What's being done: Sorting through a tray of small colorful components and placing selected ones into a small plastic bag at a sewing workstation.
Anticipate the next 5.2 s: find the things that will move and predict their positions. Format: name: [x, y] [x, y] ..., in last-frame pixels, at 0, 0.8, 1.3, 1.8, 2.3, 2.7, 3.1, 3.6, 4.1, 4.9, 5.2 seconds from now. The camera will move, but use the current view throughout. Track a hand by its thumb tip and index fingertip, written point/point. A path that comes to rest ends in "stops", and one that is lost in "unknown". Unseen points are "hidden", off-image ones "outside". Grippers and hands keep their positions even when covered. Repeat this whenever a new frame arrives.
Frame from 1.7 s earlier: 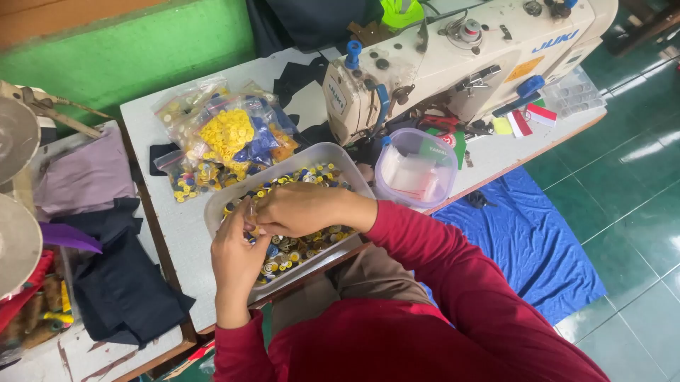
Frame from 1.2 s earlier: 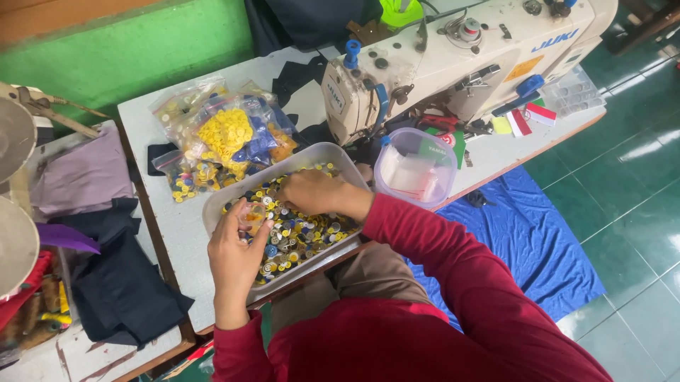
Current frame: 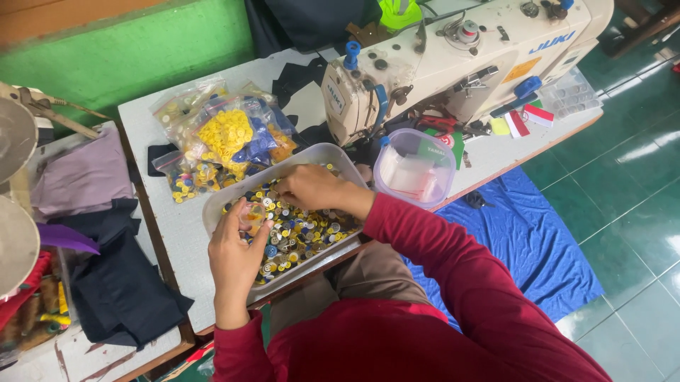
right hand: [283, 198]/[283, 197] [293, 195]/[293, 194] [264, 206]/[260, 203] [272, 201]/[258, 206] [314, 194]/[312, 192] [312, 193]/[307, 192] [318, 197]/[317, 199] [311, 202]/[309, 200] [282, 200]/[279, 201] [316, 202]/[314, 205] [319, 204]/[322, 207]

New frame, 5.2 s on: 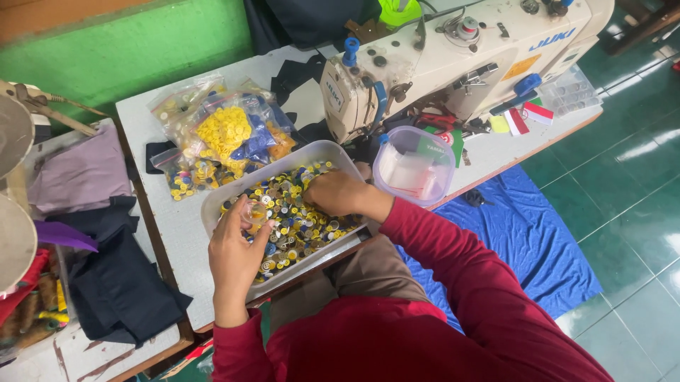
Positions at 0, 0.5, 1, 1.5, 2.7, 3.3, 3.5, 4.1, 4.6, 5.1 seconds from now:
right hand: [318, 203]/[321, 206] [315, 210]/[318, 215] [295, 204]/[296, 205] [260, 206]/[254, 206] [278, 215]/[273, 215] [294, 217]/[289, 224] [297, 229]/[296, 233] [292, 228]/[290, 231] [265, 206]/[255, 200] [310, 204]/[313, 206]

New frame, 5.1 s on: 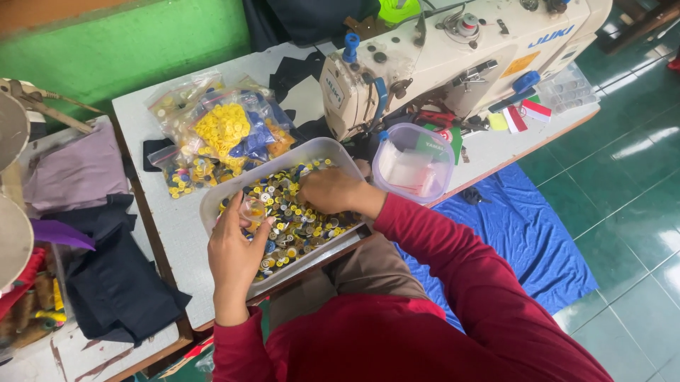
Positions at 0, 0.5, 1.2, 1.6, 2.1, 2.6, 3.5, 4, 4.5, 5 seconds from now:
right hand: [309, 202]/[312, 204] [309, 199]/[313, 200] [259, 205]/[258, 207] [316, 215]/[316, 219] [298, 190]/[291, 192] [308, 198]/[294, 202] [312, 212]/[311, 215] [261, 203]/[257, 200] [306, 214]/[299, 221] [308, 215]/[305, 220]

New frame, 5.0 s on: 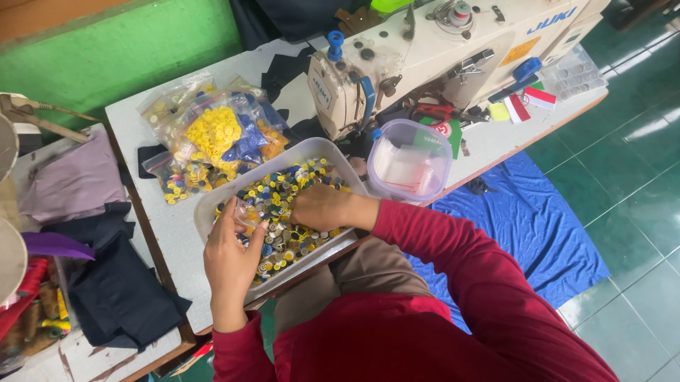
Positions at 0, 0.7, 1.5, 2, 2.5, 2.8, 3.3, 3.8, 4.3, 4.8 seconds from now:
right hand: [305, 216]/[302, 221] [302, 218]/[305, 221] [307, 220]/[310, 218] [279, 216]/[282, 213] [259, 218]/[251, 221] [259, 219]/[250, 222] [278, 202]/[277, 204] [298, 201]/[297, 209] [298, 201]/[301, 208] [278, 204]/[283, 205]

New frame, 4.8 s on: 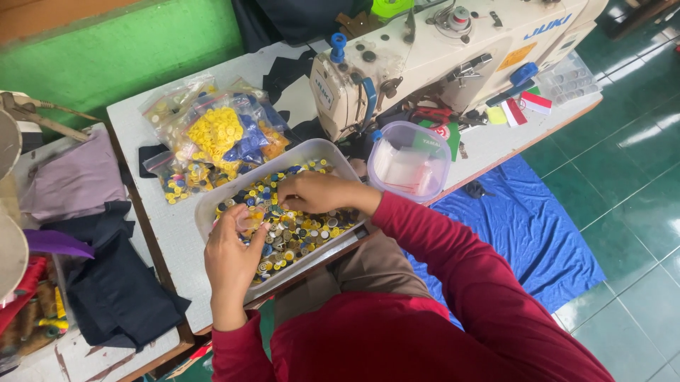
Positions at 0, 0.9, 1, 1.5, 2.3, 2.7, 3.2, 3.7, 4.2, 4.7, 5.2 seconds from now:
right hand: [279, 204]/[284, 206] [272, 196]/[268, 195] [291, 205]/[287, 208] [289, 216]/[280, 216] [285, 217]/[289, 215] [270, 207]/[270, 206] [261, 200]/[256, 200] [284, 218]/[285, 214] [288, 217]/[287, 217] [287, 217]/[288, 217] [266, 207]/[266, 208]

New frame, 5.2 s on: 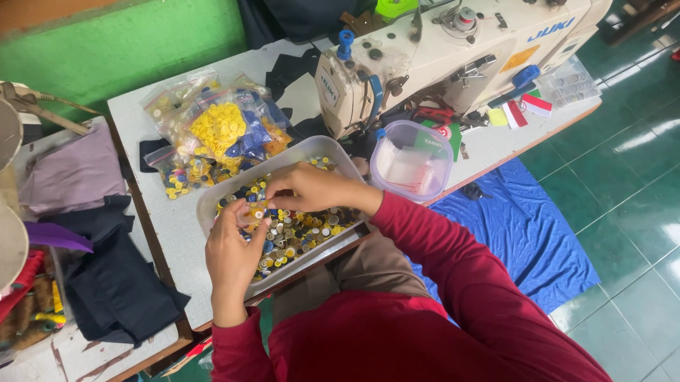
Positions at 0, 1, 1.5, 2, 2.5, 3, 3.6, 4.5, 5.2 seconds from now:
right hand: [268, 204]/[268, 205] [306, 221]/[309, 222] [308, 213]/[305, 218] [260, 213]/[247, 213] [310, 206]/[312, 206] [304, 196]/[306, 198] [302, 200]/[302, 199] [311, 192]/[309, 194] [299, 196]/[299, 196]

